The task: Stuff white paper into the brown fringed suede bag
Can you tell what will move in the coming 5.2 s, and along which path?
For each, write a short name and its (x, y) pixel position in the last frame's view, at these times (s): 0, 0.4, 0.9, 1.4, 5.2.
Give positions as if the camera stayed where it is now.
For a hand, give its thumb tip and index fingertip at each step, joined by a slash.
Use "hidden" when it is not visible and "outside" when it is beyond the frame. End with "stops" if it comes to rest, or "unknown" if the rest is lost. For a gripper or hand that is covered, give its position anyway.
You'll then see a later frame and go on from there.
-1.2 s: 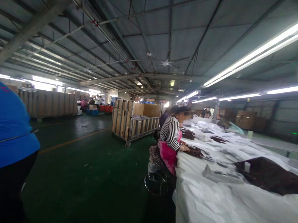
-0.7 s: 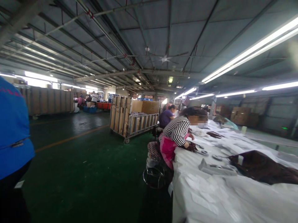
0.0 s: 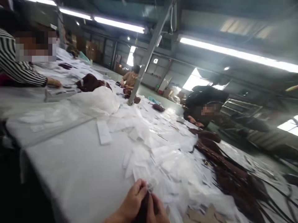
brown fringed suede bag: (142, 212) outside outside outside outside
paper-wrapped bag strap: (149, 188) (148, 200) (175, 208) (154, 207) (171, 220)
left hand: (149, 185)/(147, 190) (147, 190)/(145, 194) (157, 213)/(158, 216) (148, 216)/(150, 212) (135, 216)/(141, 210)
right hand: (151, 195)/(151, 194) (147, 208)/(143, 205) (169, 206)/(168, 204) (157, 203)/(150, 204) unknown

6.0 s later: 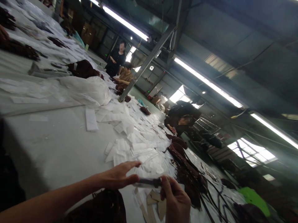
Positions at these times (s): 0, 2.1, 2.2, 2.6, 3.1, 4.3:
brown fringed suede bag: (102, 209) (105, 202) (107, 202) (109, 202) (113, 201) (118, 222)
paper-wrapped bag strap: (148, 182) (133, 180) (132, 181) (134, 184) (132, 185) (129, 198)
left hand: (136, 178)/(139, 167) (135, 169)/(130, 176) (134, 169)/(129, 176) (135, 173)/(131, 178) (133, 179)/(129, 188) (133, 195)/(125, 198)
right hand: (161, 176)/(159, 182) (139, 180)/(129, 183) (135, 182)/(127, 185) (131, 188)/(127, 182) (130, 187)/(129, 181) (125, 210)/(138, 196)

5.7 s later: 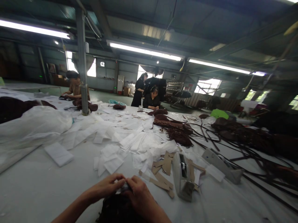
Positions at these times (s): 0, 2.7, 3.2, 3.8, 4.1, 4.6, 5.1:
brown fringed suede bag: (119, 211) (125, 190) (116, 195) (109, 205) (110, 209) (109, 213) (112, 212)
paper-wrapped bag strap: (125, 186) (121, 181) (115, 175) (115, 175) (117, 179) (122, 183) (124, 181)
brown cardboard strip: hidden (163, 163) (162, 162) (120, 182) (121, 185) (125, 185) (126, 187)
left hand: (126, 180)/(127, 185) (119, 178)/(123, 185) (113, 169)/(115, 179) (112, 170)/(116, 179) (114, 174)/(117, 182) (118, 179)/(118, 187) (121, 181)/(120, 189)
right hand: (127, 193)/(123, 185) (165, 169)/(164, 166) (163, 168)/(163, 167) (121, 180)/(122, 183) (119, 180)/(120, 186) (122, 181)/(122, 185) (125, 185)/(130, 178)

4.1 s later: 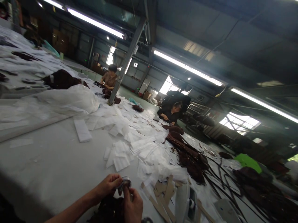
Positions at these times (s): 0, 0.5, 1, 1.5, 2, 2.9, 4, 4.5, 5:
brown fringed suede bag: (111, 211) (110, 215) (113, 216) (114, 215) (113, 215) (115, 216) (111, 219) (112, 218) (114, 219)
paper-wrapped bag strap: (125, 183) (128, 189) (130, 189) (129, 197) (130, 190) (134, 193) (136, 192) (132, 189) (133, 196)
brown cardboard strip: (126, 191) (129, 193) (129, 196) (129, 196) (128, 196) (133, 185) (134, 184) (130, 183) (133, 185)
left hand: (124, 177)/(123, 186) (128, 185)/(123, 192) (129, 188)/(124, 195) (129, 193)/(122, 198) (130, 186)/(125, 194) (132, 192)/(127, 197) (132, 196)/(131, 196) (132, 190)/(124, 196) (133, 195)/(128, 199)
right hand: (126, 185)/(123, 191) (127, 187)/(126, 191) (130, 193)/(133, 187) (129, 198)/(128, 193) (129, 200)/(125, 202) (135, 194)/(127, 192) (137, 197)/(129, 205) (133, 191)/(131, 193) unknown

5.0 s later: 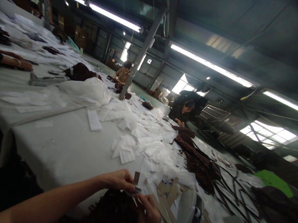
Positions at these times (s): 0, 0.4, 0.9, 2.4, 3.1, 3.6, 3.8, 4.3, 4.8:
brown fringed suede bag: (115, 208) (117, 211) (115, 208) (113, 211) (122, 213) (126, 206) (127, 206) (132, 212) (134, 215)
paper-wrapped bag strap: (136, 191) (135, 197) (134, 192) (132, 194) (139, 194) (139, 189) (141, 188) (142, 190) (146, 198)
brown cardboard strip: (136, 180) (139, 186) (137, 181) hidden (141, 187) (139, 180) (139, 178) (146, 181) (149, 189)
left hand: (135, 190)/(131, 193) (134, 198)/(130, 200) (134, 196)/(135, 197) (135, 184)/(130, 191) (138, 195)/(138, 196) (142, 184)/(138, 188) (143, 183)/(139, 186) (146, 192)/(146, 191) (149, 202)/(149, 199)

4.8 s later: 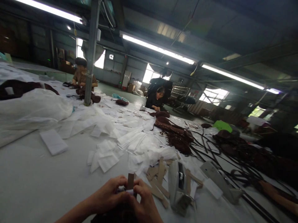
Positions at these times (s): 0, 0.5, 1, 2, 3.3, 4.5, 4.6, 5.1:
brown fringed suede bag: (119, 216) outside (122, 222) outside outside outside (120, 221) outside
paper-wrapped bag strap: (129, 192) (136, 199) (132, 198) (131, 197) (126, 203) (129, 191) (129, 191) (133, 195)
brown cardboard strip: (130, 182) (135, 189) (132, 180) (130, 183) hidden hidden hidden hidden
left hand: (131, 194)/(132, 192) (137, 200)/(144, 195) (135, 189)/(134, 192) (131, 194)/(135, 192) (127, 191)/(126, 196) (131, 187)/(126, 192) (131, 184)/(126, 191) (136, 189)/(130, 195)
right hand: (129, 194)/(127, 197) (135, 201)/(133, 203) (132, 203)/(130, 190) (132, 204)/(132, 182) (134, 200)/(127, 199) (130, 196)/(129, 212) (131, 202)/(127, 211) unknown

